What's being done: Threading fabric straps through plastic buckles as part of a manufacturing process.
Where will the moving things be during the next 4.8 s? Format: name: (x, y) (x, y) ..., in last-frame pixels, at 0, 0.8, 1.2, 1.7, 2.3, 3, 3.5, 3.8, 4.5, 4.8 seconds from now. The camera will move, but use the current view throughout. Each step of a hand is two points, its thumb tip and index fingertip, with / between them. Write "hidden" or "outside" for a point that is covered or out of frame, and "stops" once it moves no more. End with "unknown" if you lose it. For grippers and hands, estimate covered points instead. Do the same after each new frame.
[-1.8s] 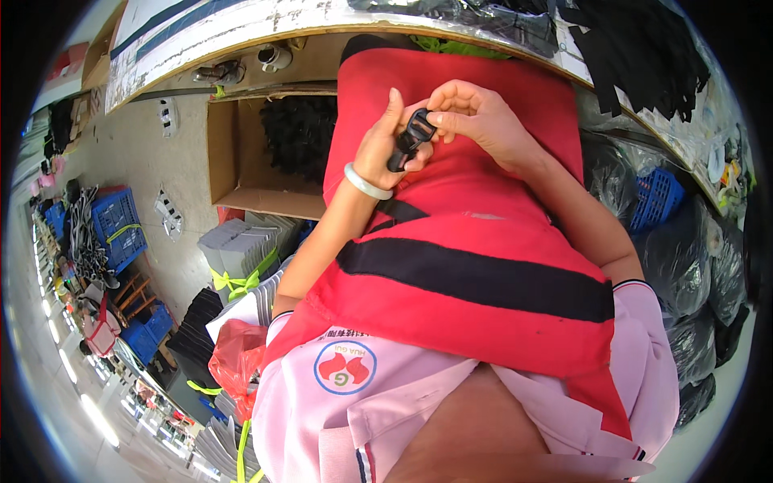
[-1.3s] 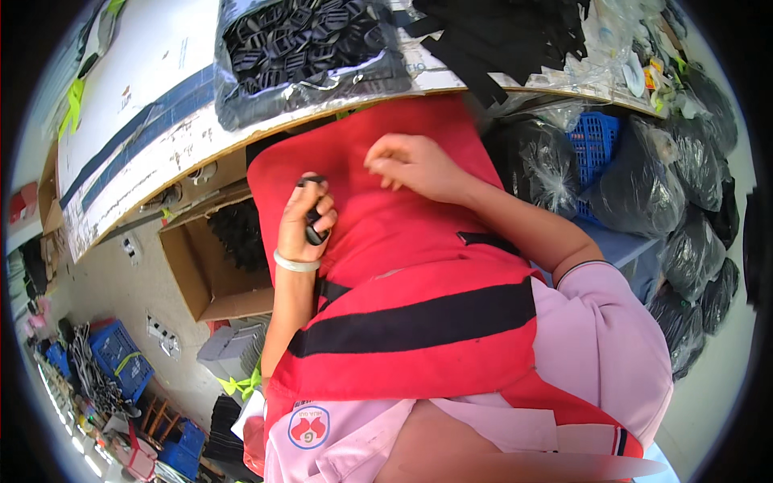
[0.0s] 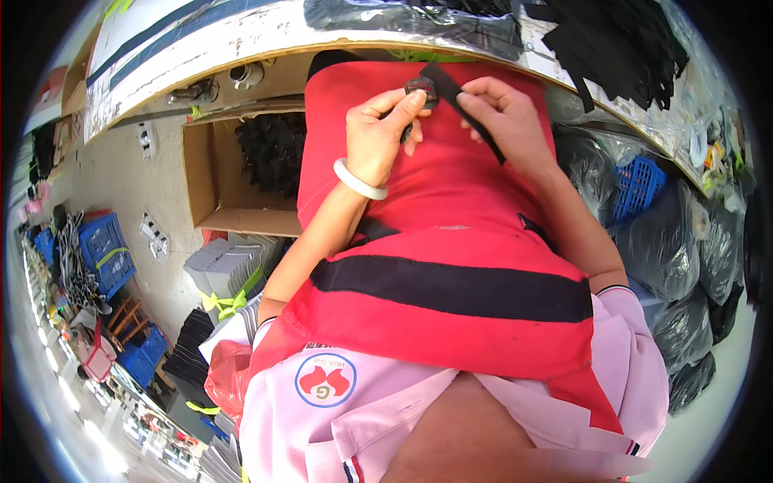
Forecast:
black plastic buckle: (420, 92) (423, 103) (428, 121) (412, 98) (426, 139) hidden hidden hidden hidden hidden
black fabric strap: (463, 106) (452, 132) (438, 131) (426, 120) (425, 124) hidden hidden hidden hidden hidden
black plastic buckle: hidden hidden hidden hidden hidden (228, 202) (364, 121) (397, 108) (414, 101) (417, 114)
black plastic buckle: hidden hidden (402, 141) hidden hidden hidden (357, 157) (377, 143) (387, 135) (387, 139)
left hand: (421, 100)/(428, 104) (417, 114)/(415, 104) (409, 106)/(422, 107) (408, 107)/(411, 97) (413, 143)/(420, 134) (224, 187)/(225, 174) (358, 123)/(369, 122) (386, 107)/(399, 111) (412, 117)/(414, 106) (409, 124)/(411, 109)
right hand: (463, 101)/(458, 104) (445, 100)/(435, 103) (435, 108)/(431, 105) (437, 123)/(446, 135) (437, 106)/(435, 105) (545, 55)/(547, 48) (573, 31)/(576, 29) (565, 11)/(563, 7) (435, 96)/(428, 100) (427, 98)/(420, 91)

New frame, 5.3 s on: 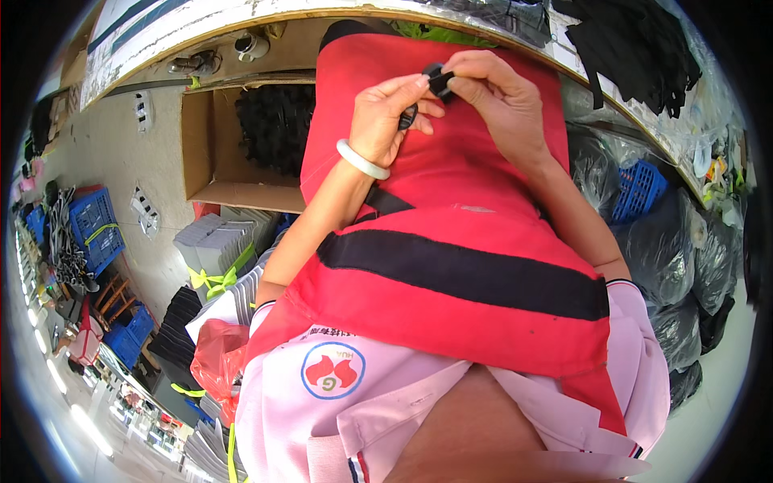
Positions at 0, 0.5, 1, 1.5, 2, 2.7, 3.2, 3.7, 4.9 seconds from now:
black plastic buckle: (435, 80) (434, 78) (437, 85) (448, 117) (317, 140) hidden hidden hidden hidden
black fabric strap: (444, 85) (454, 98) (441, 91) (447, 97) (329, 124) hidden hidden hidden hidden
black plastic buckle: (407, 117) hidden hidden hidden hidden (406, 92) (417, 88) (420, 91) (429, 100)
black fabric strap: hidden hidden hidden hidden hidden (504, 97) (463, 132) (467, 137) (457, 125)
left hand: (419, 81)/(433, 81) (427, 81)/(431, 77) (428, 96)/(431, 84) (430, 117)/(441, 110) (302, 142)/(305, 124) (413, 101)/(418, 75) (421, 103)/(432, 98) (426, 106)/(437, 102) (421, 110)/(428, 99)
right hand: (454, 84)/(449, 76) (468, 84)/(464, 84) (458, 76)/(450, 75) (462, 77)/(457, 79) (473, 82)/(473, 69) (497, 70)/(493, 73) (443, 97)/(441, 112) (446, 102)/(445, 117) (442, 88)/(430, 94)

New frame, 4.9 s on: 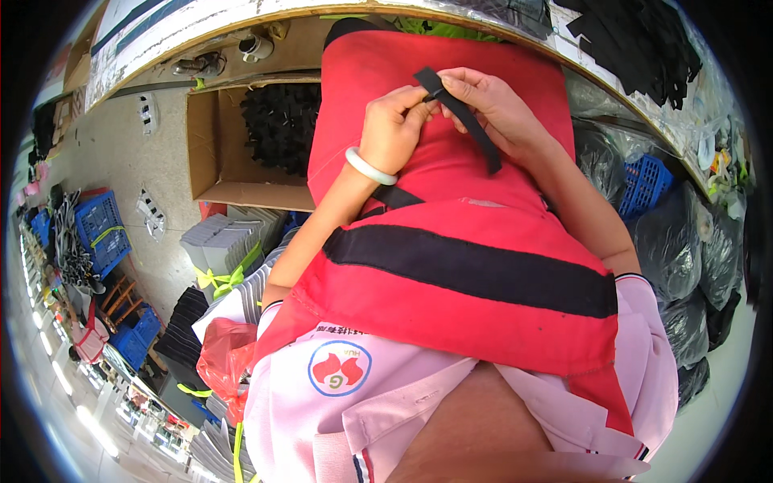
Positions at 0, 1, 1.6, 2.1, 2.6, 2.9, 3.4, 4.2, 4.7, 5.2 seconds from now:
black plastic buckle: (435, 93) (441, 95) (429, 119) hidden hidden hidden hidden hidden hidden hidden
black fabric strap: (464, 117) (439, 102) (434, 100) hidden hidden hidden hidden hidden hidden hidden
handful of black plastic buckles: hidden hidden hidden hidden hidden outside outside (409, 94) (424, 109) (441, 126)
black plastic buckle: hidden hidden hidden hidden hidden hidden hidden (436, 164) (456, 79) (470, 99)
left hand: (427, 103)/(434, 93) (429, 104)/(433, 88) (417, 128)/(426, 115) (341, 68)/(329, 32) outside outside outside (404, 56)/(421, 56) (427, 70)/(443, 82) (454, 96)/(465, 110)
right hand: (448, 80)/(436, 87) (455, 79)/(454, 91) (444, 83)/(447, 75) (427, 126)/(423, 117) (436, 110)/(432, 106) (435, 112)/(432, 109) (437, 112)/(434, 109) (435, 144)/(424, 145) (469, 82)/(457, 76) (485, 94)/(474, 86)

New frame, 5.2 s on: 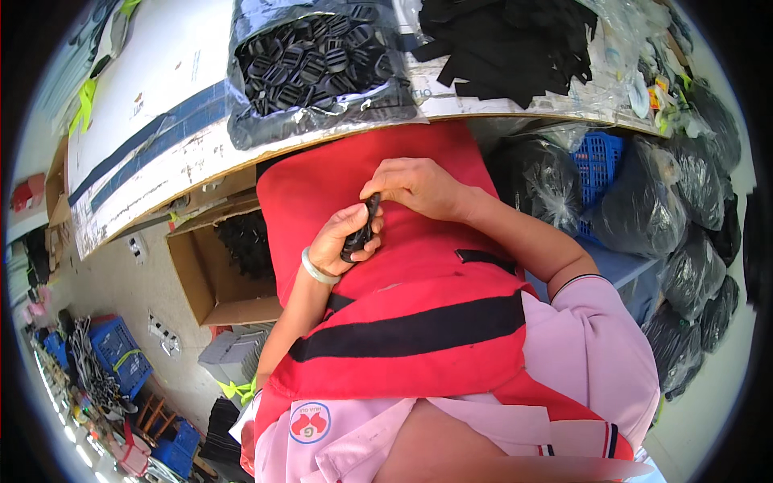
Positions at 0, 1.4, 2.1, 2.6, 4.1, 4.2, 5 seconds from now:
handful of black plastic buckles: (358, 235) (355, 208) (331, 199) (339, 212) (324, 243) (325, 248) (264, 286)
black plastic buckle: (372, 203) (358, 169) (348, 166) (359, 183) (366, 215) (366, 223) (304, 275)
black fabric strap: hidden (407, 189) (393, 206) (387, 198) (357, 211) (358, 212) (311, 252)
left hand: (359, 206)/(374, 211) (360, 179)/(368, 174) (352, 183)/(350, 167) (358, 195)/(354, 178) (356, 227)/(358, 214) (357, 233)/(360, 220) (282, 279)/(279, 264)
right hand: (382, 193)/(369, 191) (388, 158)/(391, 166) (368, 178)/(372, 192) (365, 170)/(355, 171) (365, 202)/(365, 207) (363, 196)/(360, 196) (335, 220)/(333, 214)

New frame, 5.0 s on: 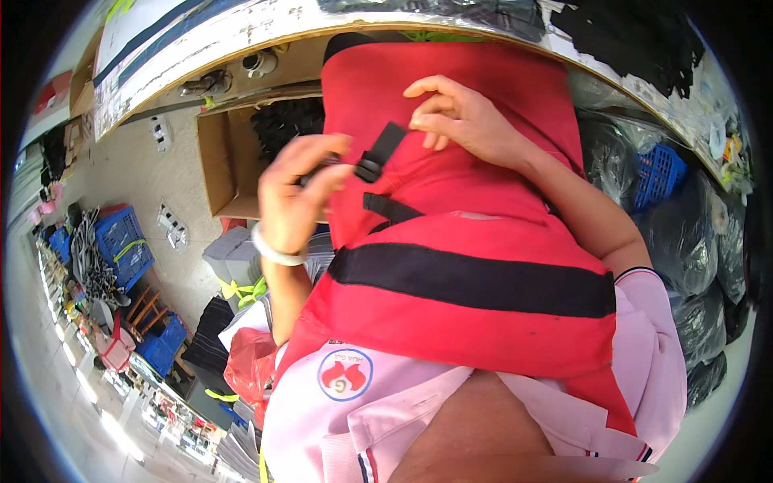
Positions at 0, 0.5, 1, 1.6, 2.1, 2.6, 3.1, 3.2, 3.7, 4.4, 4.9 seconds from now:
handful of black plastic buckles: (314, 173) (403, 142) (408, 151) (427, 144) (427, 132) (425, 110) (400, 100) (399, 102) (402, 108) (414, 114) (405, 107)
black plastic buckle: hidden (420, 128) (435, 103) (450, 115) (457, 95) (447, 67) (436, 64) (435, 65) (432, 72) (428, 76) (441, 82)
black fabric strap: hidden hidden hidden hidden hidden (495, 118) (488, 104) (485, 106) (473, 105) (447, 85) (450, 98)
left hand: (339, 169)/(341, 149) (411, 114)/(422, 99) (425, 110)/(436, 94) (438, 108)/(449, 123) (436, 92)/(448, 109) (442, 85)/(448, 70) (434, 81)/(432, 62) (432, 83)/(431, 65) (426, 88)/(425, 71) (425, 79)/(430, 77) (434, 90)/(434, 80)
right hand: (422, 117)/(418, 112) (426, 121)/(421, 125) (449, 104)/(444, 112) (540, 45)/(535, 36) unknown

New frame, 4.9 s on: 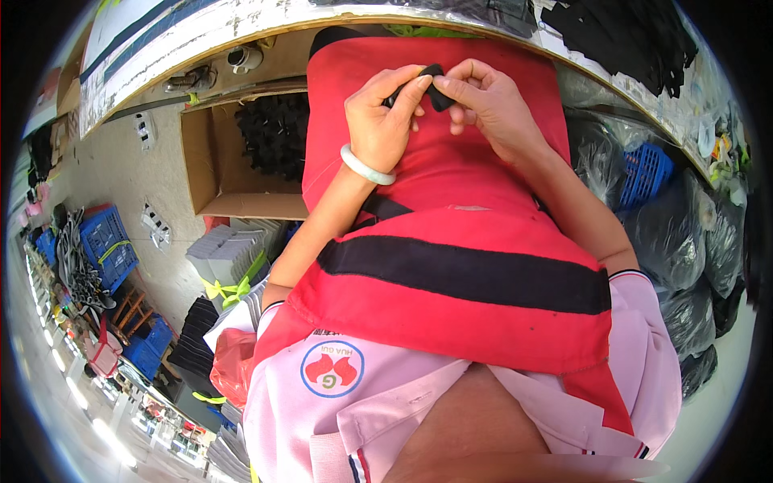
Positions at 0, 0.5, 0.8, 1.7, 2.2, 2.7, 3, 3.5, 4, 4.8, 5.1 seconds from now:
handful of black plastic buckles: (393, 99) hidden hidden hidden (394, 137) (333, 143) (276, 159) (378, 139) (385, 125) (390, 78) (384, 82)
black plastic buckle: (430, 75) (431, 108) (433, 114) (439, 129) (427, 135) (337, 131) hidden hidden hidden hidden hidden
black fabric strap: (438, 91) (426, 98) (425, 102) (428, 98) (426, 104) (328, 105) hidden hidden hidden hidden hidden
black plastic buckle: hidden hidden hidden hidden hidden hidden hidden (405, 90) (399, 78) (419, 51) (414, 55)
black fabric strap: hidden hidden hidden hidden hidden hidden hidden hidden hidden (458, 89) (460, 114)
left hand: (422, 83)/(423, 73) (419, 113)/(427, 103) (419, 118)/(429, 108) (426, 134)/(434, 123) (412, 120)/(418, 106) (329, 117)/(334, 131) (257, 135)/(279, 132) (393, 106)/(399, 86) (399, 84)/(406, 82) (419, 64)/(429, 66) (413, 69)/(417, 60)
right hand: (443, 79)/(446, 88) (444, 80)/(435, 85) (443, 76)/(433, 80) (437, 80)/(436, 68) (433, 88)/(432, 70) (438, 90)/(431, 81) (416, 108)/(408, 102) (419, 87)/(412, 103) outside (451, 75)/(444, 81) (444, 86)/(444, 100)

